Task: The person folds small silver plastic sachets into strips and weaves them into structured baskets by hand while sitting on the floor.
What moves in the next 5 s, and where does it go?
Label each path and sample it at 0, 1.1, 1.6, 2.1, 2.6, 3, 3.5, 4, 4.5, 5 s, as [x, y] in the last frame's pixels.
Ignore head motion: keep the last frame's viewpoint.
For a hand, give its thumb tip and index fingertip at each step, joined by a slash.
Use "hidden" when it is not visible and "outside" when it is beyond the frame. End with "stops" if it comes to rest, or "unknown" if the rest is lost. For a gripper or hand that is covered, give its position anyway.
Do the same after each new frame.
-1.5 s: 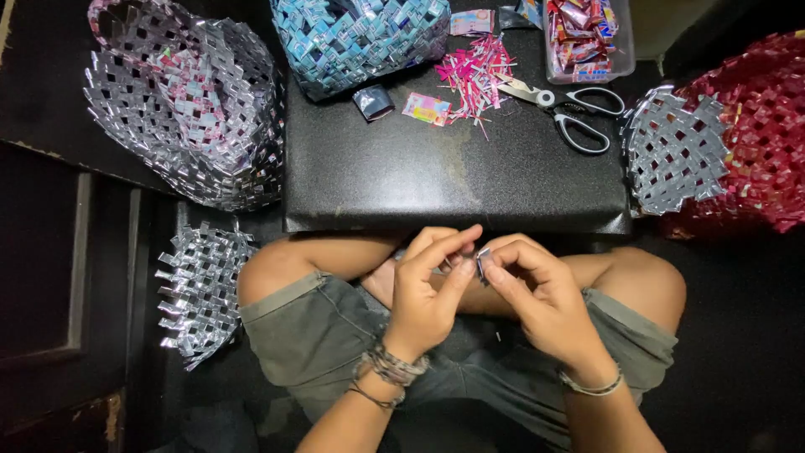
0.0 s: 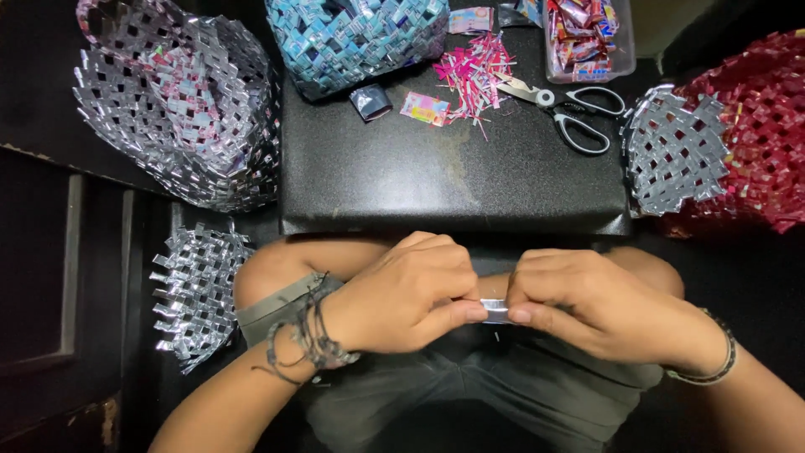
folded silver sachet strip: [494, 311] [496, 258] [477, 251] [482, 249] [481, 253] [492, 260] [488, 280] [481, 285] [493, 286] [507, 266]
left hand: [478, 311]/[462, 309] [470, 264]/[470, 273] [488, 263]/[484, 248] [478, 251]/[483, 263] [471, 256]/[473, 223] [461, 271]/[468, 262] [465, 286]/[478, 278] [458, 285]/[456, 280] [471, 293]/[455, 286] [468, 274]/[472, 269]
right hand: [516, 317]/[524, 323] [501, 261]/[495, 273] [506, 246]/[491, 250] [506, 242]/[496, 249] [504, 257]/[499, 245] [505, 272]/[502, 250] [504, 296]/[500, 290] [494, 311]/[504, 304] [519, 304]/[523, 302] [538, 280]/[554, 274]

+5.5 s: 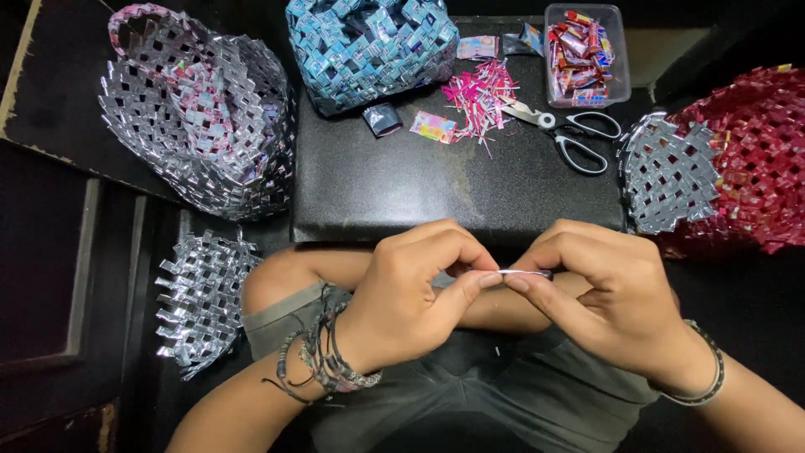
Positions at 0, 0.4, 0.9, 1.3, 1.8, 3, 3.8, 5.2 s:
folded silver sachet strip: [518, 272] [505, 259] [475, 253] [460, 237] [455, 233] [449, 217] [456, 172] hidden
left hand: [487, 280]/[483, 277] [459, 264]/[460, 255] [475, 238]/[495, 250] [457, 227]/[472, 233] [412, 219]/[467, 212] [430, 195]/[455, 206] [340, 129]/[391, 153] [372, 115]/[372, 110]
right hand: [518, 281]/[524, 279] [530, 275]/[535, 264] [480, 273]/[499, 258] [469, 252]/[460, 282] [466, 248]/[457, 281] [449, 231]/[448, 266] [462, 195]/[454, 225] [453, 105]/[447, 127]

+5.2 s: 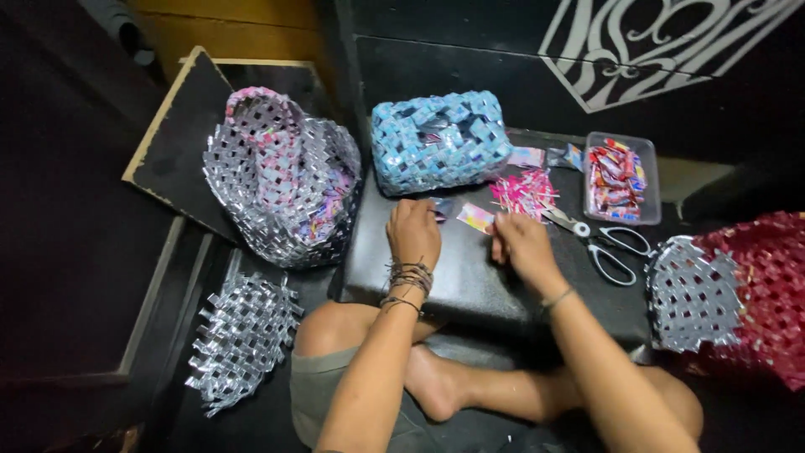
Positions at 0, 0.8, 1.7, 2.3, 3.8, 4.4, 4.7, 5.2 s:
silver sachet with pink print: [440, 209] [498, 272] [492, 265] [491, 262] [499, 304] [513, 347] [510, 337] [505, 338]
left hand: [432, 214]/[432, 210] [497, 271]/[494, 257] [480, 255]/[483, 260] [481, 259]/[485, 256] [497, 305]/[509, 299] [510, 334]/[508, 328] [502, 327]/[498, 312] [489, 332]/[495, 326]
right hand: [501, 216]/[493, 233] [501, 264]/[501, 253] [510, 258]/[506, 248] [502, 264]/[505, 255] [516, 305]/[506, 312] [529, 332]/[527, 352] [520, 342]/[527, 351] [515, 343]/[522, 359]

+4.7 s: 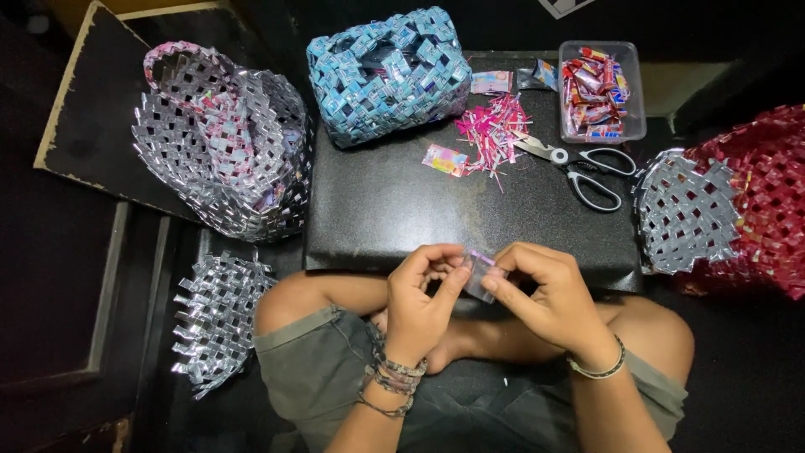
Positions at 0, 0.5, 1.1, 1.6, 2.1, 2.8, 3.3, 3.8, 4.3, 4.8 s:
silver sachet with pink print: [481, 276] [474, 277] [489, 281] [496, 280] [492, 294] [492, 286] [483, 284] [489, 282] stops
left hand: [470, 267]/[465, 250] [458, 274]/[465, 266] [472, 276]/[477, 274] [478, 275]/[481, 267] [470, 284]/[477, 280] [496, 287]/[498, 278] [489, 281]/[495, 276] [493, 282]/[492, 278] [493, 276]/[495, 276] [479, 277]/[483, 278]
right hand: [489, 281]/[498, 289] [481, 283]/[490, 299] [492, 284]/[490, 261] [489, 281]/[481, 267] [507, 283]/[495, 277] [493, 287]/[486, 269] [498, 275]/[492, 275] [497, 272]/[492, 275] [509, 264]/[497, 277] [497, 276]/[496, 277]

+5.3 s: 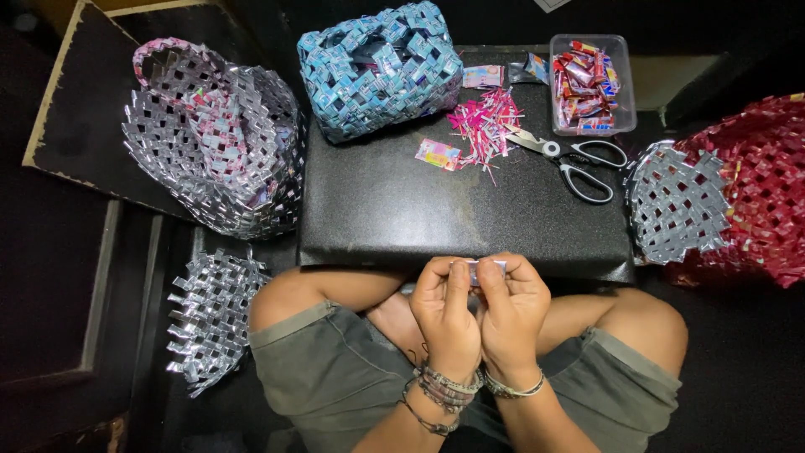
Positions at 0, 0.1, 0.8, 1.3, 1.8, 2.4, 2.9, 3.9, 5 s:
silver sachet with pink print: [478, 271] [478, 271] [486, 266] [466, 264] [466, 257] [476, 261] [482, 256] [479, 251] [474, 260]
left hand: [476, 272]/[486, 268] [478, 273]/[490, 267] [483, 262]/[501, 246] [457, 257]/[478, 240] [442, 242]/[474, 233] [458, 251]/[484, 233] [469, 244]/[494, 236] [466, 239]/[500, 234] [453, 240]/[488, 233]
right hand: [486, 269]/[485, 266] [490, 265]/[488, 264] [502, 269]/[497, 269] [504, 238]/[493, 246] [504, 241]/[489, 257] [513, 234]/[490, 261] [516, 234]/[489, 271] [499, 241]/[475, 272] [504, 244]/[471, 267]

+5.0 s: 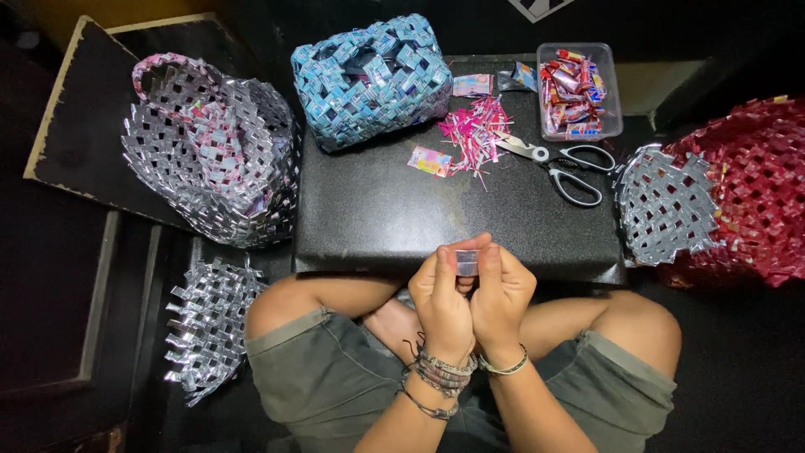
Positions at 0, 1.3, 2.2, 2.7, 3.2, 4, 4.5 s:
silver sachet with pink print: [467, 262] [483, 255] [475, 259] [480, 276] [480, 274] [484, 268] [482, 265]
left hand: [445, 242]/[479, 236] [476, 270]/[476, 242] [454, 263]/[461, 238] [472, 270]/[472, 262] [480, 268]/[485, 257] [474, 260]/[482, 260] [473, 258]/[481, 256]
right hand: [496, 246]/[464, 269] [504, 246]/[515, 227] [493, 256]/[507, 235] [488, 272]/[486, 261] [496, 275]/[485, 276] [493, 260]/[489, 264] [492, 260]/[490, 260]

